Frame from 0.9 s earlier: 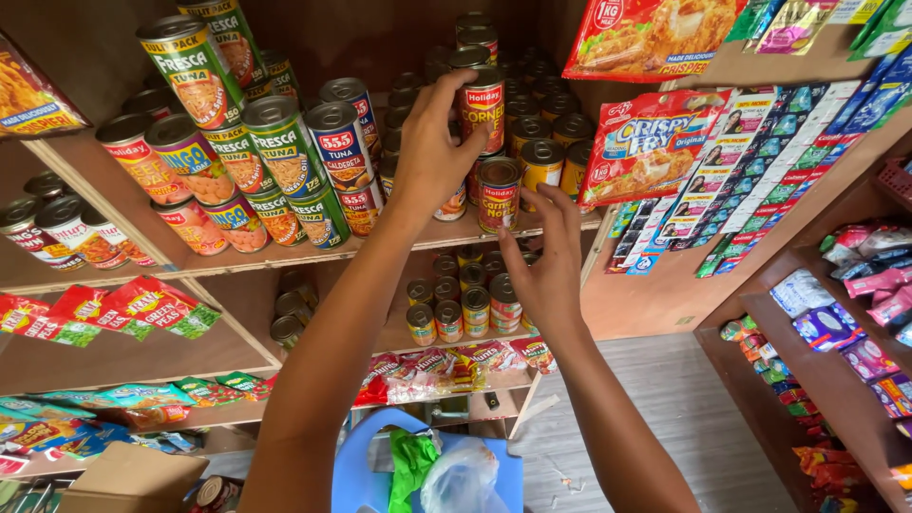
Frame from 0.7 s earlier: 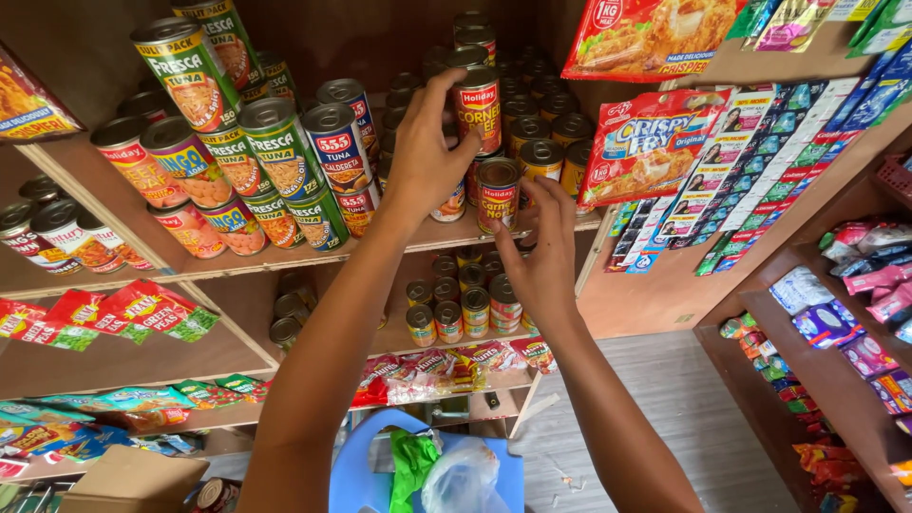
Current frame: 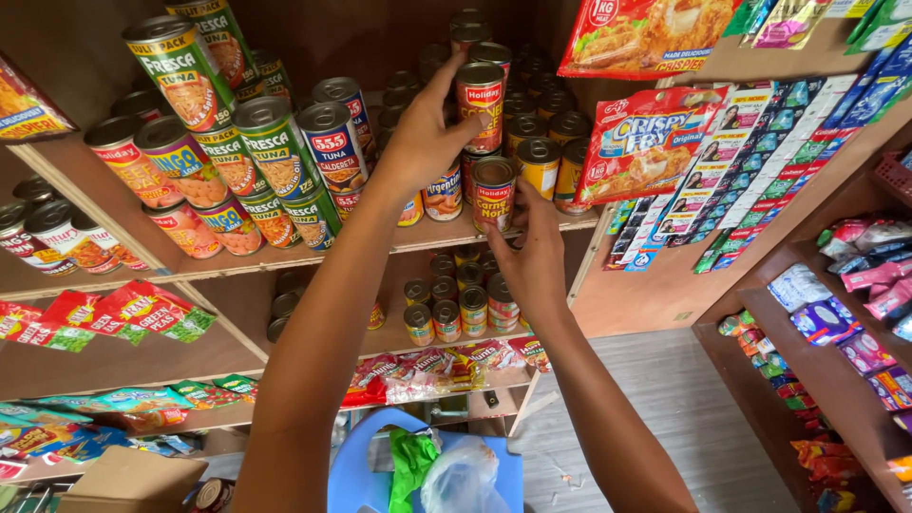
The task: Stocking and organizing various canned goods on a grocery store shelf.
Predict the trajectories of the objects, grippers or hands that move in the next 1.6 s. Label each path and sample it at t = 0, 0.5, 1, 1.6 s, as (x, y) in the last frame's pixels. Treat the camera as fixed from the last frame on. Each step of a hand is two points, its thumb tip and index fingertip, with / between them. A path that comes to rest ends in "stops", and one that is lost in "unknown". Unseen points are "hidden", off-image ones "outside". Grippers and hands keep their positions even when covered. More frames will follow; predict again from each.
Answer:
left hand: (486, 121)/(460, 49) (487, 128)/(460, 53) (474, 77)/(447, 34) (425, 18)/(500, 36)
right hand: (490, 228)/(522, 178) (488, 227)/(520, 177) (503, 157)/(530, 112) (518, 36)/(469, 53)

